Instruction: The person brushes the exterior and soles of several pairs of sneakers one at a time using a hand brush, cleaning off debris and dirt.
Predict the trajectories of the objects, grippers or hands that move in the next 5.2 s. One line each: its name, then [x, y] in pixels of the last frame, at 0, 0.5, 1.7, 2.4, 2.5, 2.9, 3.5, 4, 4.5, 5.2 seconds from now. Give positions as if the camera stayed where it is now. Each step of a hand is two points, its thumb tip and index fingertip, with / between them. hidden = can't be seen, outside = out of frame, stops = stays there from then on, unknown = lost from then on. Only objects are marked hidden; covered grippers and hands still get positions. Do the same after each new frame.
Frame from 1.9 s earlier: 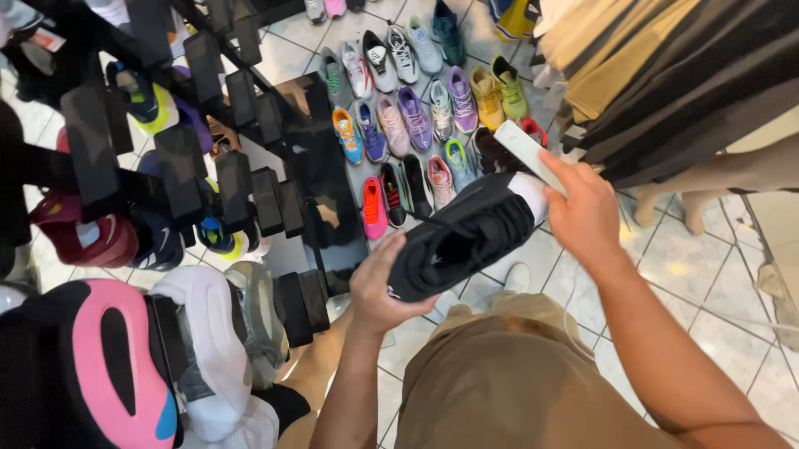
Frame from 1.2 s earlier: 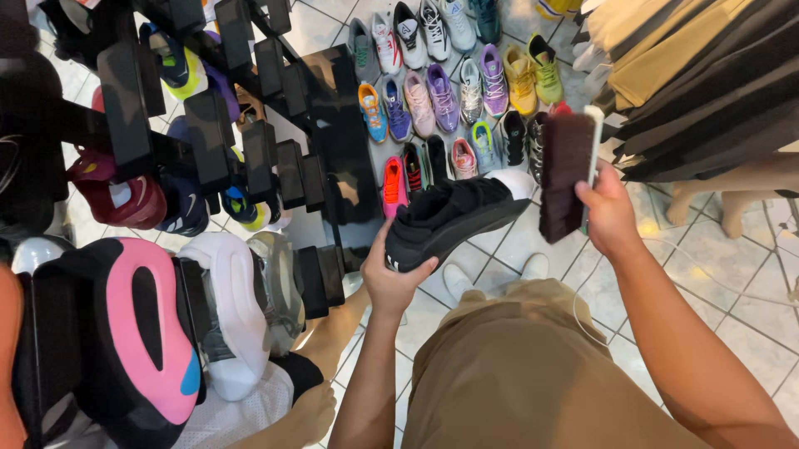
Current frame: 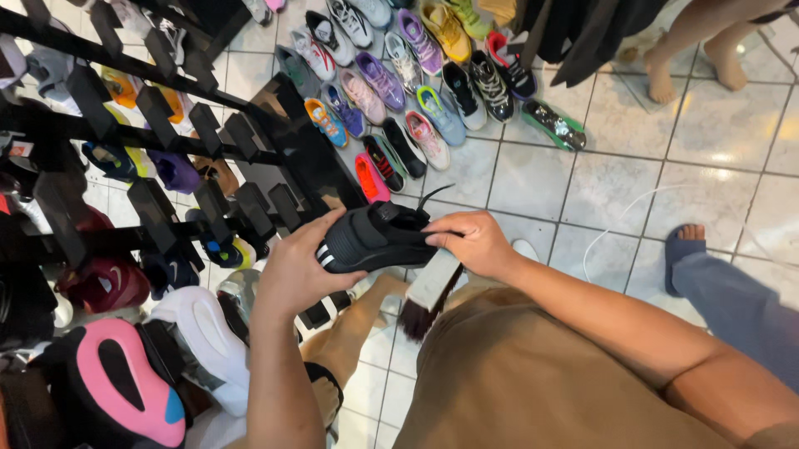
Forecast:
black sneaker with white toe: [378, 238] [411, 267] [411, 257] [343, 241] [333, 249] [309, 241] [334, 231] [377, 219] [238, 226] [278, 182]
hand brush with dark bristles: [431, 292] [470, 307] [485, 297] [415, 250] [392, 267] [389, 269] [396, 284] [449, 208] [377, 261] [354, 82]
left hand: [367, 284]/[346, 213] [408, 318]/[407, 259] [435, 296]/[391, 275] [362, 287]/[314, 265] [362, 287]/[317, 267] [344, 290]/[316, 287] [367, 272]/[326, 270] [378, 275]/[357, 271] [305, 248]/[282, 292] [325, 190]/[314, 180]
right hand: [429, 243]/[426, 236] [446, 268]/[449, 253] [446, 270]/[439, 260] [381, 224]/[357, 209] [357, 242]/[337, 224] [351, 235]/[342, 213] [363, 248]/[365, 244] [420, 169]/[422, 131] [352, 252]/[296, 198] [327, 135]/[288, 136]

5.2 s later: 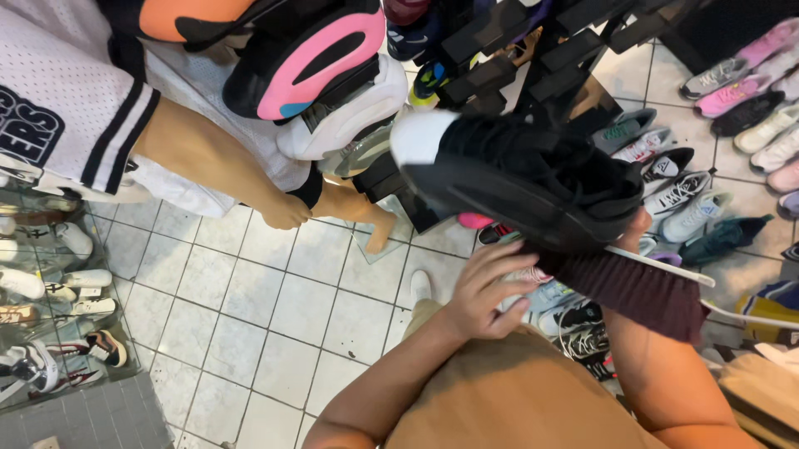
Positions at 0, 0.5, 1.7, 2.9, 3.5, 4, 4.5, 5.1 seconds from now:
black sneaker with white toe: [522, 177] [475, 236] [382, 197] [383, 181] stops
hand brush with dark bristles: [630, 287] [583, 256] [614, 342] [500, 377] outside outside [499, 424] [525, 397]
green and black sneaker: [548, 392] [548, 392] [548, 392] [548, 392] [548, 392] [548, 392] [548, 392] [543, 369]
left hand: [529, 310]/[540, 295] [384, 276]/[376, 242] [351, 198]/[363, 204] [350, 208]/[346, 220] [420, 315]/[416, 308] [409, 387]/[389, 344] [408, 370]/[406, 346] [402, 354]/[399, 322]
right hand: [574, 253]/[573, 193] [538, 186]/[511, 210] [616, 309]/[593, 311] [526, 355]/[497, 359] outside outside [512, 416]/[531, 427] [525, 383]/[526, 391]

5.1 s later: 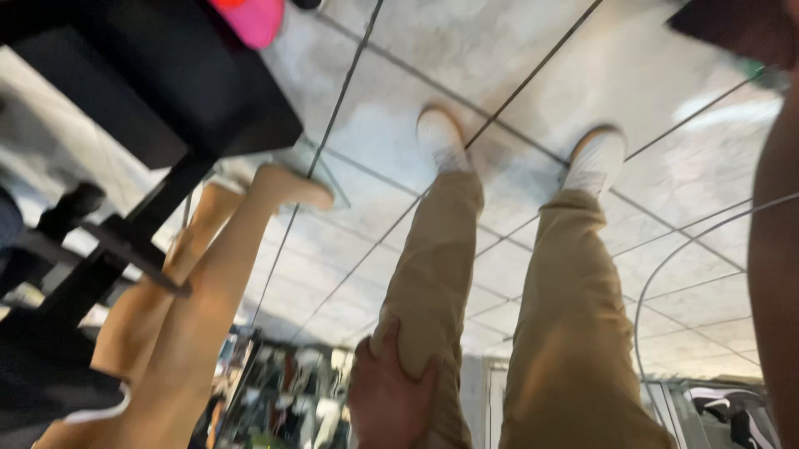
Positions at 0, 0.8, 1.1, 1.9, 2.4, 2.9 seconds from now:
hand brush with dark bristles: [737, 25] outside outside hidden hidden outside
green and black sneaker: [711, 177] outside outside hidden hidden hidden
left hand: [440, 380]/[389, 338] outside/[431, 359] outside outside outside outside
right hand: [705, 4]/[724, 11] outside/[457, 403] outside unknown

